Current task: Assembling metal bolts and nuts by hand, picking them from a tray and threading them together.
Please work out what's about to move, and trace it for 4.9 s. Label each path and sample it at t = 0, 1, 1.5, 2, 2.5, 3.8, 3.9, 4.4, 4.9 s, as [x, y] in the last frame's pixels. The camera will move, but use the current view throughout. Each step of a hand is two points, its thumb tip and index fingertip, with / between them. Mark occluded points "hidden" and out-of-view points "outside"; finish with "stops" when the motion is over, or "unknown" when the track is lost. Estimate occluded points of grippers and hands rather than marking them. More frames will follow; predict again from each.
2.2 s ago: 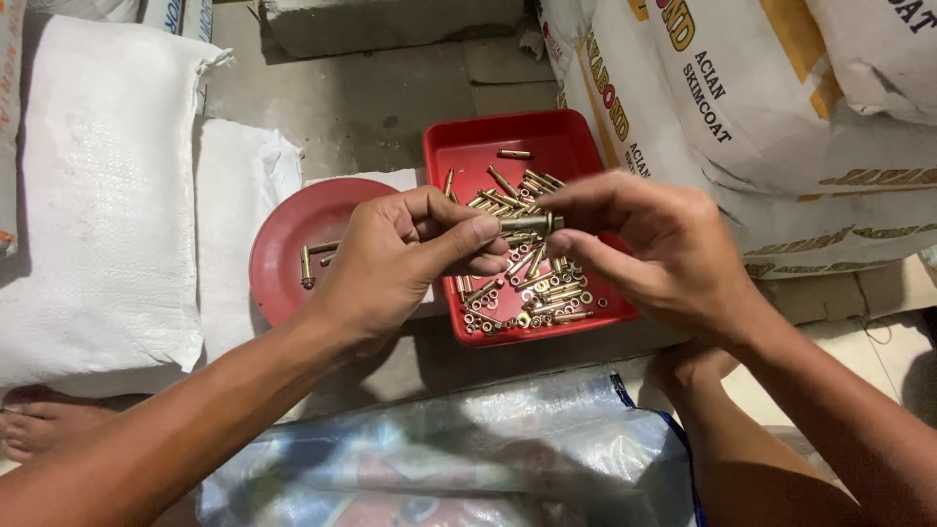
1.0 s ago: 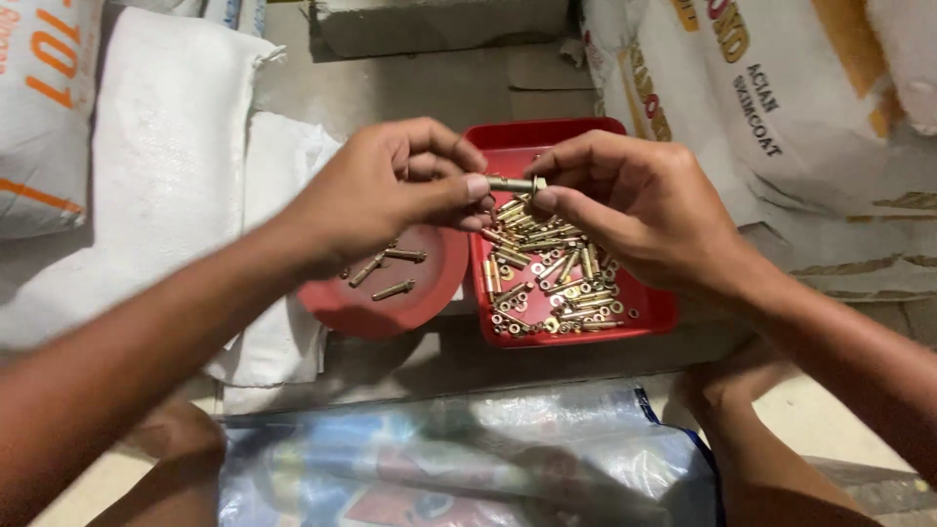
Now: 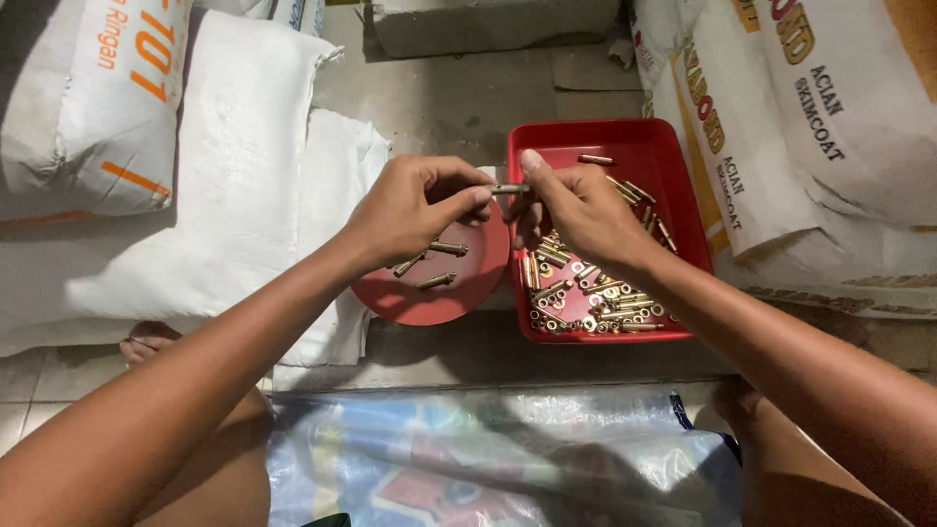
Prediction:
brass sleeve anchor bolt: [508, 189] [499, 191] [469, 214] [443, 223] [417, 232] stops
brass sleeve anchor bolt: hidden hidden hidden hidden hidden [573, 262] [575, 255] [598, 204] [605, 186]
left hand: [482, 194]/[493, 186] [477, 201]/[485, 189] [437, 216]/[449, 211] [538, 241]/[547, 224] [550, 293]/[549, 277] [546, 271]/[555, 260] [558, 264]/[562, 255] [560, 188]/[572, 166] [583, 184]/[583, 171]
right hand: [519, 153]/[518, 230] [514, 182]/[515, 211] [510, 225]/[502, 240] [601, 280]/[597, 253] [592, 287]/[592, 263] [601, 265]/[587, 257] [602, 259]/[585, 254] [629, 218]/[613, 197] [636, 186]/[625, 171]

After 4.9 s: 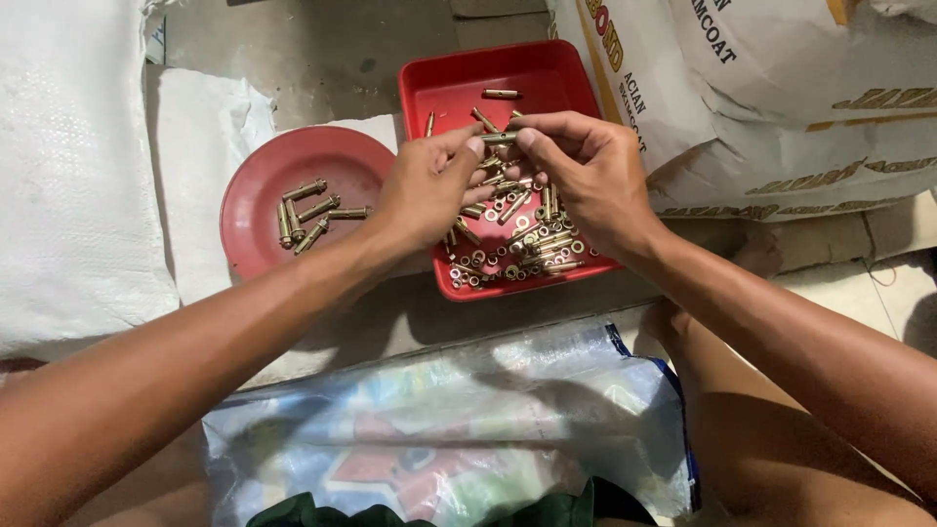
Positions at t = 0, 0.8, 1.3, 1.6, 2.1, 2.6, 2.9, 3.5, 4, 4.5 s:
brass sleeve anchor bolt: [498, 139] [480, 192] [481, 191] [457, 195] [460, 219] [452, 227] [447, 232] [460, 216] [463, 215] [457, 209]
left hand: [474, 140]/[478, 125] [467, 218]/[484, 215] [464, 212]/[480, 213] [442, 208]/[448, 207] [454, 240]/[464, 232] [433, 247]/[437, 235] [428, 250]/[430, 243] [446, 241]/[463, 227] [454, 236]/[469, 222] [447, 227]/[463, 214]
right hand: [525, 135]/[514, 119] [494, 182]/[484, 192] [494, 174]/[484, 184] [528, 221]/[524, 216] [508, 231]/[524, 217] [509, 249]/[520, 234] [511, 249]/[515, 239] [490, 207]/[483, 191] [493, 197]/[477, 182] [484, 195]/[477, 156]

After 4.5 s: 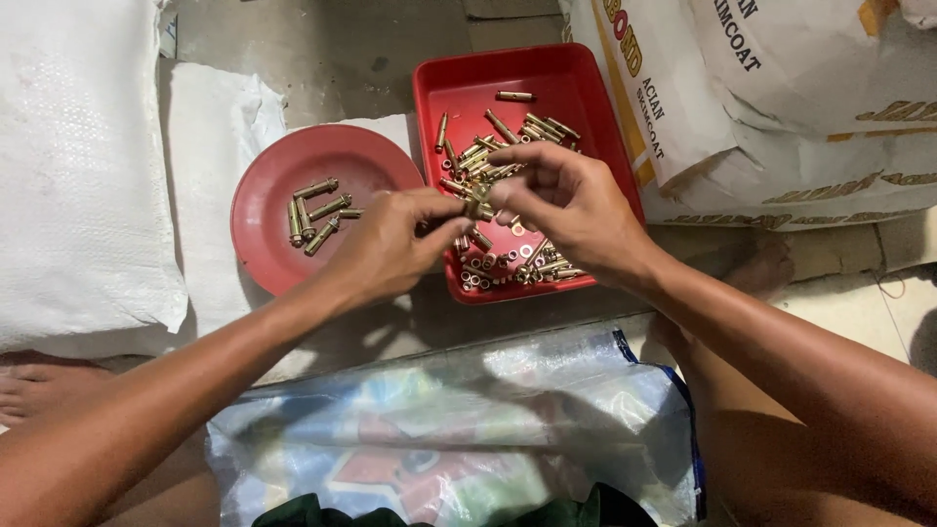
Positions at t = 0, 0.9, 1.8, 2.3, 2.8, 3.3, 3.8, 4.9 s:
brass sleeve anchor bolt: [471, 209] [464, 225] [478, 216] [479, 215] [479, 229] [480, 232] [485, 221] [421, 199]
flat brass washer: [479, 206] [470, 222] [484, 210] [485, 209] [486, 223] [486, 228] [496, 214] [430, 194]
small brass hex nut: hidden hidden [495, 204] [491, 205] [492, 220] [491, 225] [501, 211] [436, 190]
left hand: [461, 227]/[477, 215] [446, 241]/[457, 228] [464, 237]/[479, 225] [467, 238]/[484, 227] [458, 248]/[476, 239] [463, 248]/[482, 239] [468, 240]/[489, 231] [407, 213]/[417, 207]
right hand: [499, 195]/[492, 157] [478, 273]/[474, 263] [508, 205]/[498, 184] [503, 208]/[491, 191] [506, 215]/[497, 210] [507, 217]/[510, 218] [509, 185]/[540, 226] [438, 206]/[424, 175]

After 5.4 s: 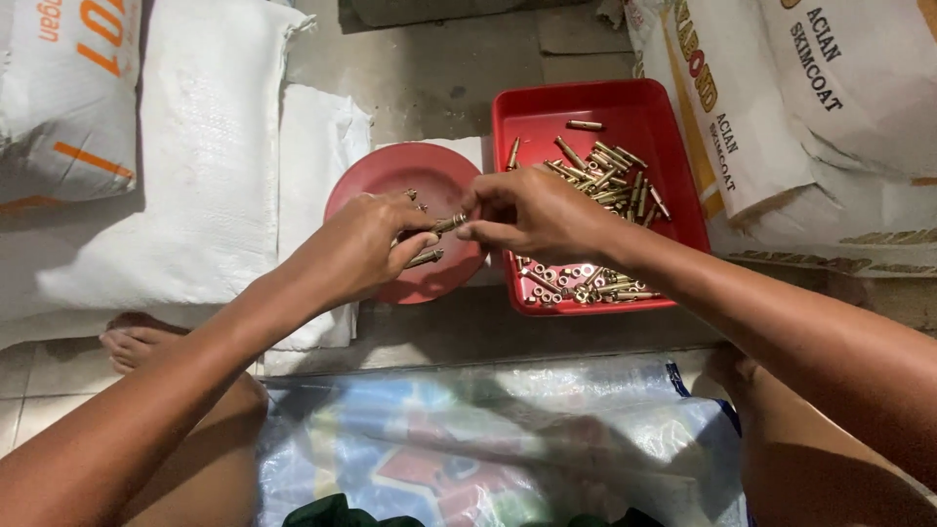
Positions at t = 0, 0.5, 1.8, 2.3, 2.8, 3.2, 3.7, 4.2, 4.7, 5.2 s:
brass sleeve anchor bolt: [448, 224] [437, 224] [438, 223] hidden hidden hidden [403, 251] hidden hidden hidden
left hand: [427, 241]/[435, 244] [420, 242]/[426, 240] [423, 232]/[415, 234] [433, 254]/[429, 247] [533, 237]/[533, 241] [527, 252]/[532, 242] [538, 257]/[537, 248] [522, 247]/[522, 242] [518, 259]/[520, 236] [514, 277]/[510, 257]
right hand: [471, 235]/[467, 227] [457, 211]/[458, 204] [448, 190]/[458, 221] [529, 209]/[527, 205] [592, 255]/[588, 239] [597, 250]/[591, 232] [557, 281]/[553, 265] [582, 248]/[573, 233] [582, 255]/[576, 239] [580, 262]/[576, 242]

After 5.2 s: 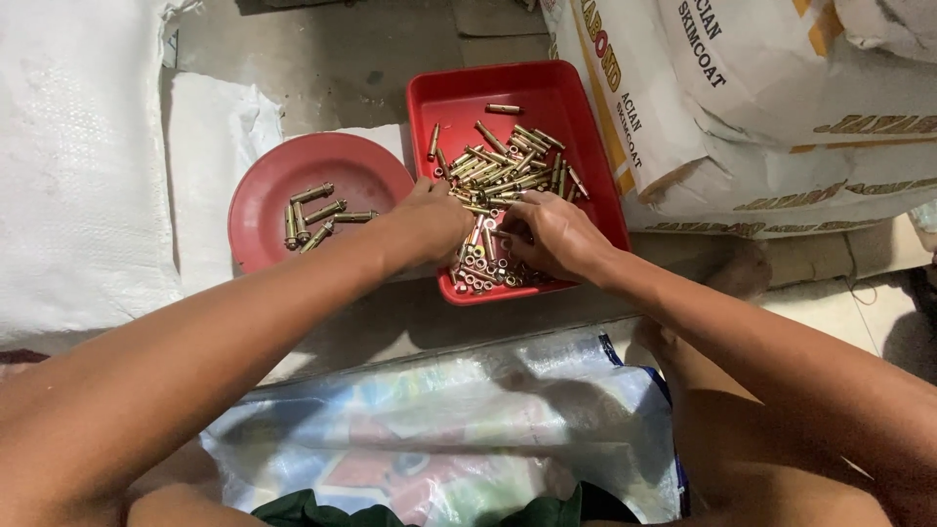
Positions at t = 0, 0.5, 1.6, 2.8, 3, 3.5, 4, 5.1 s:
brass sleeve anchor bolt: hidden hidden [507, 190] [511, 159] [508, 168] [492, 206] [483, 196] [474, 234]
left hand: [451, 263]/[446, 243] [449, 266]/[445, 262] [500, 213]/[517, 171] [486, 164]/[492, 154] [488, 186]/[500, 181] [489, 228]/[481, 239] [466, 216]/[477, 213] [472, 251]/[475, 238]
right hand: [514, 244]/[509, 224] [509, 225]/[495, 197] [513, 189]/[502, 175] [538, 152]/[530, 150] [527, 158]/[519, 153] [502, 195]/[496, 199] [513, 181]/[513, 191] [538, 234]/[540, 222]

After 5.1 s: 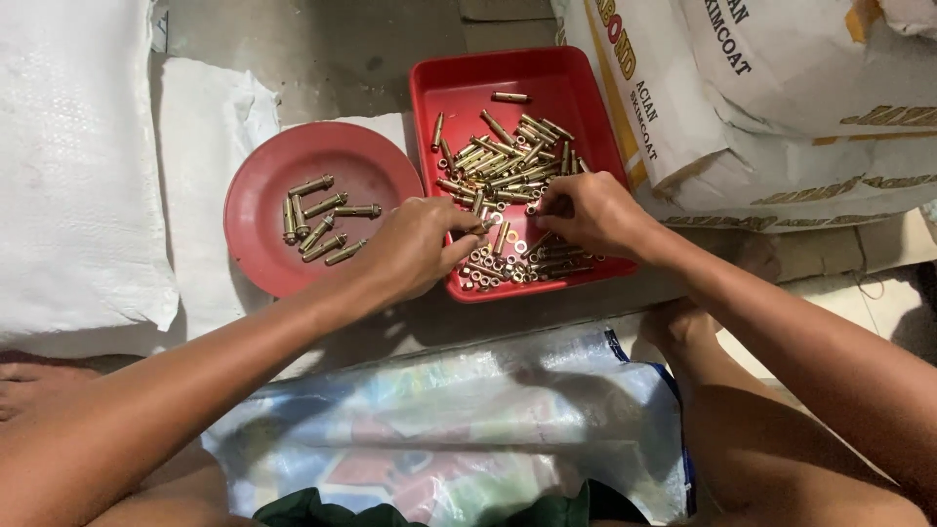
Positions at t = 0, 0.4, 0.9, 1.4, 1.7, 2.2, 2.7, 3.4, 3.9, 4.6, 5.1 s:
brass sleeve anchor bolt: [479, 227] [478, 227] [487, 215] [481, 209] [472, 198] [478, 199] [484, 211] [480, 220] [479, 225] [483, 221] [486, 218]
flat brass washer: [533, 211] [491, 216] [498, 207] [490, 202] [480, 195] [484, 193] [488, 205] [486, 218] [485, 222] [489, 217] [490, 213]
small brass hex nut: hidden hidden hidden hidden hidden hidden hidden hidden [515, 221] [497, 216] [499, 209]
left hand: [476, 244]/[479, 231] [473, 245]/[479, 240] [484, 239]/[485, 237] [484, 231]/[491, 233] [461, 211]/[468, 205] [474, 225]/[477, 228] [475, 235]/[482, 232] [468, 242]/[481, 232] [469, 246]/[482, 236] [476, 240]/[492, 228] [476, 241]/[488, 237]
right hand: [542, 227]/[544, 215] [505, 220]/[497, 204] [510, 209]/[501, 194] [498, 212]/[492, 185] [522, 261]/[519, 255] [519, 271]/[514, 260] [529, 247]/[526, 236] [507, 274]/[506, 260] [528, 235]/[515, 220] [507, 219]/[499, 200] [512, 212]/[501, 196]

